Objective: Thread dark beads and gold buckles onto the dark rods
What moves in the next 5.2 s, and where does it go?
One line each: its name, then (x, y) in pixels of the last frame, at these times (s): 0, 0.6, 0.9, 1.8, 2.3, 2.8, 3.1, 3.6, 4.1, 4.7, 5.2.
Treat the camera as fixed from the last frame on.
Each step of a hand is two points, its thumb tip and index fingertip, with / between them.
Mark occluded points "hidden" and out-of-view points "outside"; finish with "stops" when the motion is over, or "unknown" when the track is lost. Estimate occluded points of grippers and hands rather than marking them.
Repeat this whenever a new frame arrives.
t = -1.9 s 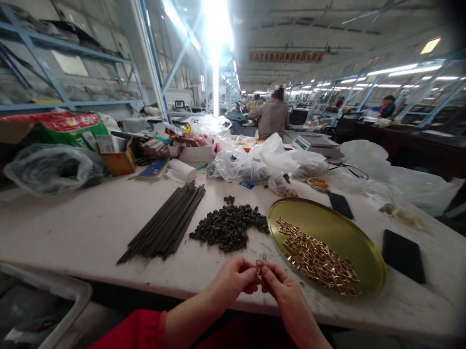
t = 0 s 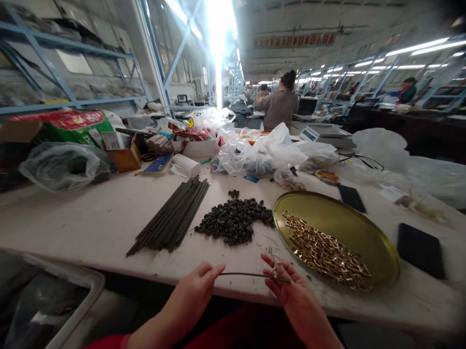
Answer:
gold buckle: (275, 270) hidden hidden (274, 262) (271, 255) stops
flat dark rod: (240, 273) (254, 291) (252, 295) (242, 275) (240, 265) (238, 254) (245, 251) (254, 274) (250, 268) (253, 273) (253, 273)
dark ring bead: hidden hidden hidden hidden hidden (264, 227) (255, 258) (260, 280) (259, 278) (255, 280) (269, 277)
left hand: (209, 279)/(225, 265) (229, 306)/(238, 295) (232, 314)/(243, 306) (239, 287)/(242, 293) (237, 277)/(241, 281) (238, 262)/(241, 269) (254, 259)/(252, 264) (253, 282)/(253, 291) (256, 280)/(256, 284) (247, 281)/(250, 288) (249, 280)/(249, 293)
right hand: (276, 266)/(276, 264) (281, 258)/(281, 261) (275, 258)/(277, 261) (274, 261)/(271, 253) (287, 239)/(284, 234) (266, 229)/(265, 232) (259, 257)/(259, 259) (260, 280)/(261, 289) (261, 282)/(263, 281) (256, 285)/(255, 282) (269, 280)/(272, 282)

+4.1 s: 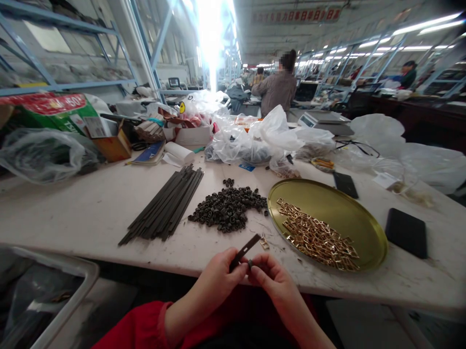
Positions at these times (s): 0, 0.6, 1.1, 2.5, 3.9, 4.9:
flat dark rod: (241, 254) (244, 259) (243, 259) (246, 250) (244, 247) (241, 244)
dark ring bead: (249, 264) (246, 266) (260, 262) (241, 256) (241, 251) (238, 247)
gold buckle: hidden hidden hidden hidden (283, 205) (255, 235)
left hand: (246, 265)/(247, 269) (238, 267)/(241, 273) (240, 266)/(239, 278) (242, 259)/(242, 268) (242, 251)/(245, 261) (239, 248)/(242, 257)
right hand: (251, 268)/(253, 266) (247, 270)/(246, 267) (259, 265)/(263, 267) (296, 241)/(296, 238) (284, 210)/(284, 207) (256, 238)/(255, 240)

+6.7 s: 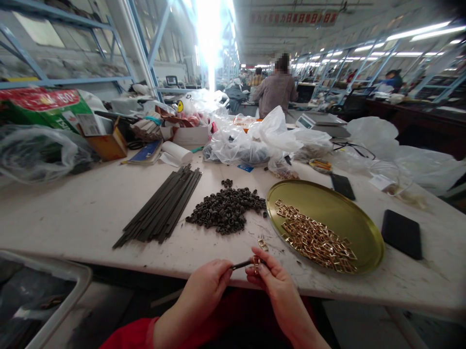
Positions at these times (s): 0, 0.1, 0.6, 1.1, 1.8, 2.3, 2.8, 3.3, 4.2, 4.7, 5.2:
flat dark rod: (240, 266) (241, 267) (241, 269) (246, 268) (248, 272) (249, 272) (250, 271) (249, 271) (251, 272) (252, 269) (250, 266)
gold buckle: (256, 264) (254, 263) (249, 268) (240, 274) (241, 277) (243, 276) (245, 277) (244, 279) (246, 281) (245, 274) (244, 271)
left hand: (230, 271)/(234, 280) (232, 272)/(235, 282) (237, 273)/(244, 279) (239, 273)/(239, 281) (239, 279)/(240, 287) (242, 280)/(242, 286) (246, 278)/(244, 285) (247, 280)/(243, 283) (251, 283)/(247, 289) (249, 276)/(242, 282) (248, 270)/(242, 275)
right hand: (256, 262)/(253, 249) (256, 263)/(253, 251) (250, 265)/(249, 256) (244, 274)/(241, 266) (243, 281)/(244, 274) (244, 280)/(244, 274) (246, 277)/(246, 277) (245, 278)/(245, 274) (252, 275)/(251, 280) (250, 270)/(250, 276) (248, 266)/(252, 269)

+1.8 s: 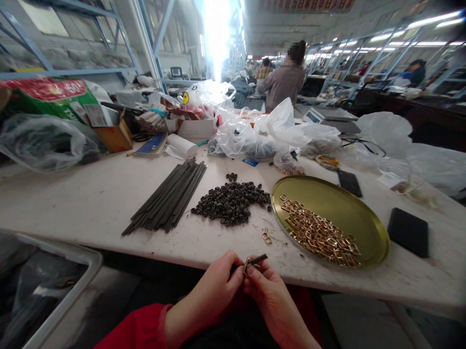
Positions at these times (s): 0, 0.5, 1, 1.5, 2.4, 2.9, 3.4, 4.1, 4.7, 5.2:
gold buckle: (246, 266) (248, 264) (250, 266) (248, 267) (251, 269) (250, 263) (249, 260) (253, 259) (247, 259) (250, 265)
left hand: (244, 268)/(244, 275) (246, 268)/(246, 273) (251, 267)/(248, 273) (252, 268)/(248, 271) (256, 271)/(251, 276) (254, 264)/(247, 270) (253, 259)/(247, 263) (251, 264)/(250, 264) (250, 259)/(244, 265) (250, 267)/(245, 269)
right hand: (248, 269)/(249, 263) (249, 268)/(248, 263) (252, 265)/(251, 265) (250, 266)/(250, 263) (257, 264)/(256, 269) (255, 259)/(255, 265) (253, 255)/(257, 258) (258, 253)/(261, 254) (259, 263)/(252, 258) (253, 272)/(256, 268)

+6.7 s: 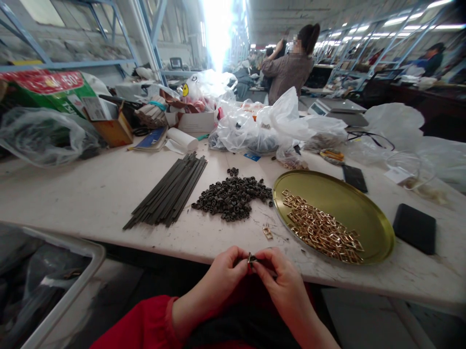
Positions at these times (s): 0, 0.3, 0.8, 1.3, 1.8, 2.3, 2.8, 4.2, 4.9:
flat dark rod: (249, 260) (244, 258) (245, 262) (247, 250) (237, 234) (243, 239) (246, 245) (247, 269) (250, 280)
gold buckle: (250, 259) (251, 254) (254, 262) hidden hidden hidden hidden (269, 262) (270, 271)
dark ring bead: hidden hidden hidden hidden hidden (251, 236) (250, 246) (252, 269) (253, 281)
left hand: (253, 262)/(253, 266) (252, 260)/(256, 257) (249, 263)/(251, 250) (250, 249)/(249, 257) (240, 231)/(237, 242) (247, 238)/(245, 249) (246, 252)/(255, 238) (257, 273)/(257, 270) (257, 278)/(253, 294)
right hand: (255, 262)/(254, 262) (256, 264)/(250, 256) (258, 259)/(256, 250) (249, 240)/(246, 236) (248, 212)/(245, 215) (251, 235)/(254, 242) (257, 246)/(252, 248) (256, 258)/(257, 263) (257, 267)/(258, 275)

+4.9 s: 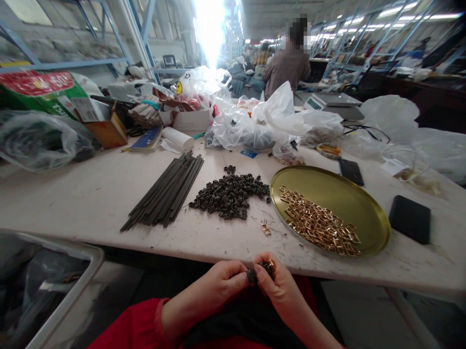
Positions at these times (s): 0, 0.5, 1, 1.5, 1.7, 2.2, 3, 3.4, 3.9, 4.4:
flat dark rod: (248, 276) (250, 278) (251, 285) (253, 283) (247, 274) (242, 272) (219, 238) stops
gold buckle: (268, 267) (268, 274) (274, 283) (267, 282) (263, 274) (257, 272) (266, 241) (266, 241) (266, 241) hidden
dark ring bead: (251, 277) (252, 279) (254, 285) (255, 283) (252, 275) (247, 271) (253, 240) stops
left hand: (254, 275)/(250, 290) (256, 282)/(252, 300) (255, 286)/(252, 305) (254, 285)/(255, 299) (250, 278)/(255, 294) (246, 276)/(244, 292) (198, 197)/(196, 200) (187, 192)/(183, 189) (189, 193)/(185, 188) (216, 260)/(221, 262)
right hand: (254, 264)/(255, 271) (254, 273)/(256, 280) (259, 281)/(258, 288) (260, 279)/(248, 274) (269, 269)/(252, 263) (258, 274)/(253, 269) (273, 240)/(269, 233) (270, 241)/(267, 235) (277, 239)/(273, 233) (288, 229)/(282, 229)

